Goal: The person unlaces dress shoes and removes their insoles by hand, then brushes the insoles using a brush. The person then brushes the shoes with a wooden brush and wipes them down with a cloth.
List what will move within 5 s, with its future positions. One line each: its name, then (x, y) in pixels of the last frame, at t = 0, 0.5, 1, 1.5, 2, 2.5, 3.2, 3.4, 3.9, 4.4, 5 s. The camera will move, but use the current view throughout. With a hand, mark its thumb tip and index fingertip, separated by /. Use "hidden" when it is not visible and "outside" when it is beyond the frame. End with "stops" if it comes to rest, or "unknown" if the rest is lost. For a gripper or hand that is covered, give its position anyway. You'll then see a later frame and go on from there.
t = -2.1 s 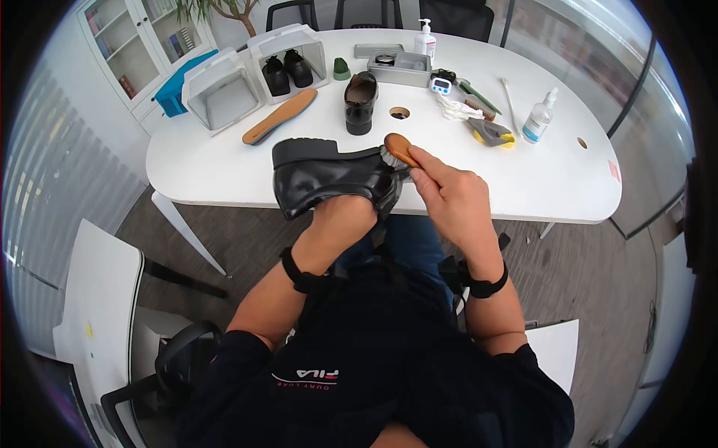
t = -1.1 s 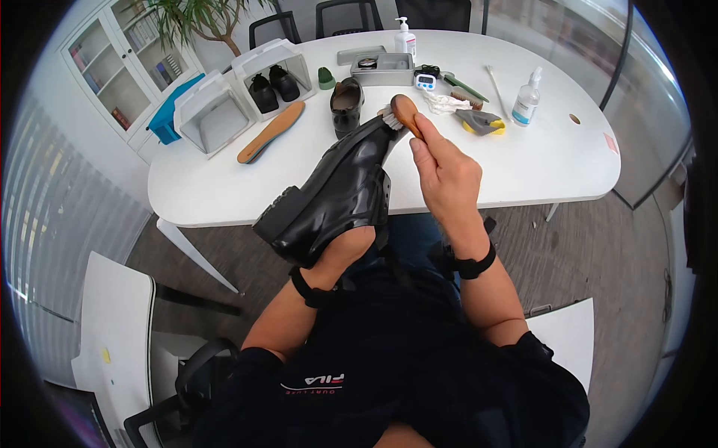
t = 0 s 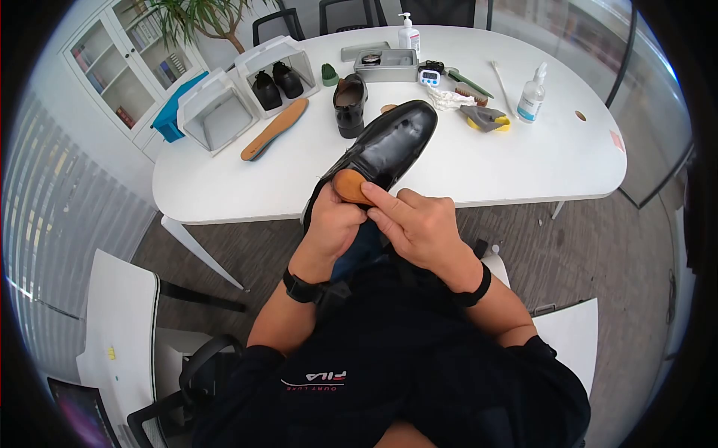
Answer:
black leather dress shoe: (372, 157) (329, 130) (305, 151) (297, 140) stops
black leather dress shoe: (350, 104) (350, 104) (350, 104) (350, 104) (364, 122) (368, 146) (372, 161) (374, 166) (377, 165) (382, 171) (376, 167)
wooden shoe brush: (356, 188) (382, 166) (433, 137) (430, 144) (441, 140) (435, 142) (386, 190) (387, 159) (365, 215) (364, 167) (375, 208)
left hand: (359, 218)/(372, 169) (324, 170)/(320, 133) (289, 122)/(295, 117) (319, 96)/(312, 89) (356, 144)/(343, 140) (379, 168)/(348, 163) (360, 147)/(376, 148) (351, 144)/(376, 144) (351, 145)/(372, 146) (345, 143)/(381, 145) (360, 149)/(378, 152)
right hand: (374, 216)/(368, 186) (395, 189)/(394, 162) (438, 150)/(439, 141) (436, 160)/(436, 149) (447, 157)/(445, 147) (441, 157)/(440, 145) (406, 202)/(405, 178) (399, 176)/(396, 160) (383, 226)/(374, 210) (383, 178)/(375, 162) (397, 223)/(385, 207)

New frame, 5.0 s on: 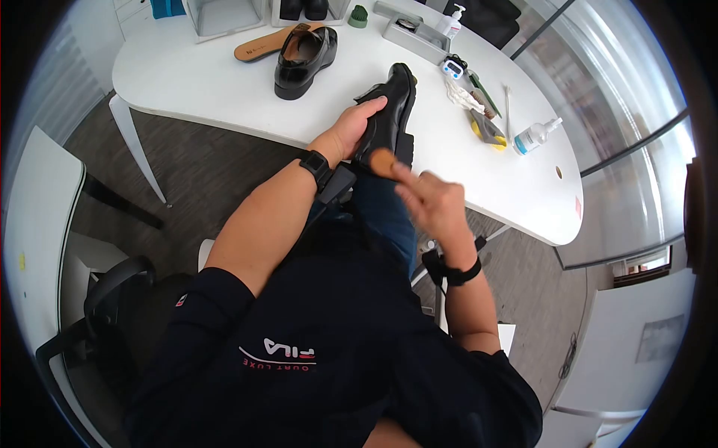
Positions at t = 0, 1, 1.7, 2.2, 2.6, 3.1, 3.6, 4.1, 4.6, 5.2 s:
black leather dress shoe: (387, 123) (394, 123) (399, 135) (398, 142) (400, 147) (398, 150) (401, 141) (404, 138) (406, 136) (410, 125)
wooden shoe brush: (386, 165) (403, 137) (428, 128) (424, 112) (435, 100) (429, 107) (432, 103) (420, 122) (442, 83) (440, 129)
left hand: (383, 99)/(396, 110) (392, 103)/(403, 115) (399, 126)/(405, 135) (395, 130)/(401, 137) (400, 133)/(406, 140) (400, 134)/(408, 133) (406, 140)/(408, 133) (404, 137)/(408, 131) (403, 138)/(404, 132) (391, 142)/(389, 131)
right hand: (401, 189)/(398, 168) (413, 163)/(414, 143) (433, 152)/(437, 135) (435, 130)/(434, 113) (447, 112)/(443, 100) (441, 119)/(439, 106) (439, 120)/(441, 110) (437, 137)/(437, 118) (447, 89)/(441, 82) (438, 147)/(445, 134)

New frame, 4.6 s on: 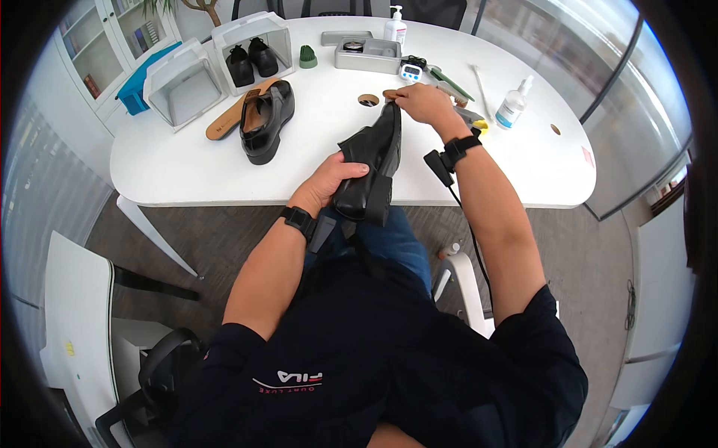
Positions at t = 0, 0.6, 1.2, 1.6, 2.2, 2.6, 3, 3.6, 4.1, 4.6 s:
black leather dress shoe: (371, 162) (370, 151) (373, 163) (372, 158) (359, 148) (356, 149) (344, 152) (354, 161) stops
wooden shoe brush: (393, 95) (401, 143) (415, 161) (423, 164) (417, 150) (401, 161) (380, 172) (396, 154) (352, 180) (418, 147)
left hand: (366, 168)/(370, 159) (356, 175)/(353, 165) (371, 141)/(379, 137) (373, 139)/(375, 136) (374, 159)/(379, 151) (357, 149)/(369, 146) (349, 156)/(360, 154) (354, 153)/(369, 152) (344, 163)/(362, 155) (360, 157)/(367, 153)
right hand: (399, 99)/(392, 94) (404, 162)/(409, 146) (414, 183)/(423, 164) (419, 186)/(428, 169) (418, 170)/(424, 157) (404, 182)/(407, 165) (396, 193)/(399, 172) (399, 176)/(403, 158) (365, 195)/(369, 173) (420, 164)/(426, 150)

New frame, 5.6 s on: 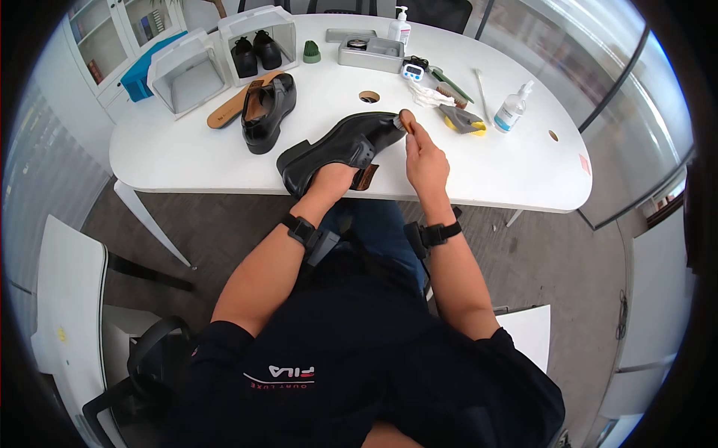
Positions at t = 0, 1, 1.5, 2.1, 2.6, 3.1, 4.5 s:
black leather dress shoe: (342, 149) (341, 149) (345, 147) (344, 147) (341, 148) (345, 148) (357, 145)
wooden shoe brush: (407, 123) (316, 142) (279, 163) (275, 164) (280, 155) (303, 166) (374, 138)
left hand: (361, 162)/(359, 151) (365, 173)/(357, 160) (348, 190)/(343, 186) (357, 174)/(352, 170) (353, 178)/(350, 173) (368, 174)/(363, 168) (350, 130)/(360, 133)
right hand: (406, 141)/(411, 127) (329, 158)/(325, 140) (292, 178)/(287, 166) (288, 173)/(287, 163) (295, 165)/(293, 159) (324, 180)/(317, 161) (382, 160)/(382, 142)

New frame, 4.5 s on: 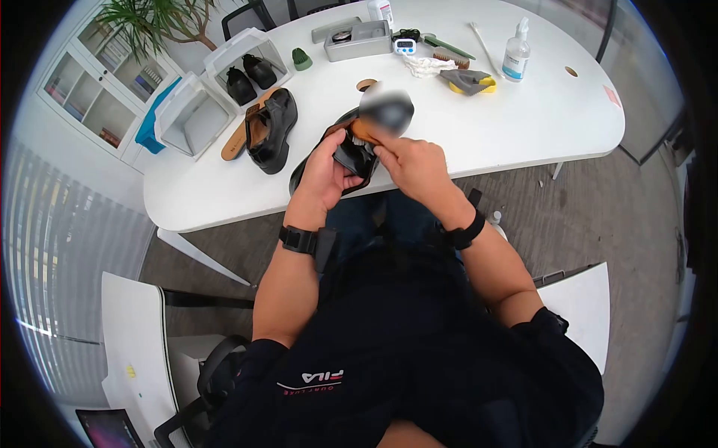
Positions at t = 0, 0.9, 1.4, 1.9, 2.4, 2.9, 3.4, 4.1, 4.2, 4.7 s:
black leather dress shoe: (353, 143) (348, 133) (356, 143) (355, 155) (353, 152) (345, 154) (360, 162) stops
wooden shoe brush: (366, 132) (368, 160) (390, 129) (401, 117) (399, 122) (384, 103) (372, 122) (444, 119) (440, 120) (387, 152)
left hand: (340, 131)/(354, 130) (321, 127)/(340, 127) (314, 133)/(330, 132) (317, 145)/(333, 144) (314, 147)/(329, 144) (368, 161)/(366, 157) (392, 173)/(383, 154) stops
right hand: (380, 152)/(376, 133) (387, 180)/(378, 159) (403, 156)/(400, 130) (415, 147)/(412, 122) (407, 153)/(408, 126) (394, 114)/(394, 101) (380, 142)/(378, 123) (446, 133)/(452, 118) (441, 133)/(446, 118) (401, 173)/(397, 153)

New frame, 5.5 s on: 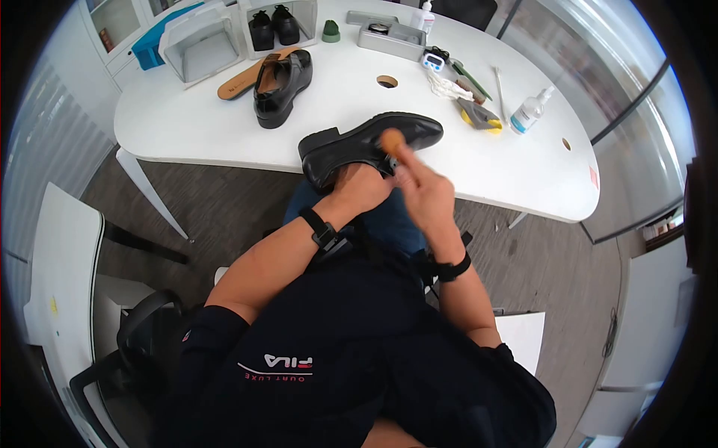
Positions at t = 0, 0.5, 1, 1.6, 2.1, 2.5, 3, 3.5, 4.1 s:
wooden shoe brush: (395, 144) (350, 132) (285, 164) (449, 129) (350, 142) (449, 139) (359, 151) (301, 174) (446, 117)
left hand: (394, 167)/(388, 151) (397, 171)/(392, 160) (392, 172)/(383, 168) (396, 170)/(391, 149) (400, 178)/(396, 155) (394, 164)/(387, 147) (388, 179)/(381, 164) (377, 172)/(372, 161) (385, 137)/(387, 137)
right hand: (400, 169)/(402, 146) (364, 152)/(361, 132) (310, 167)/(297, 151) (446, 146)/(453, 131) (369, 163)/(368, 138) (448, 152)/(453, 141) (373, 174)/(371, 150) (320, 195)/(309, 169) (441, 135)/(451, 120)

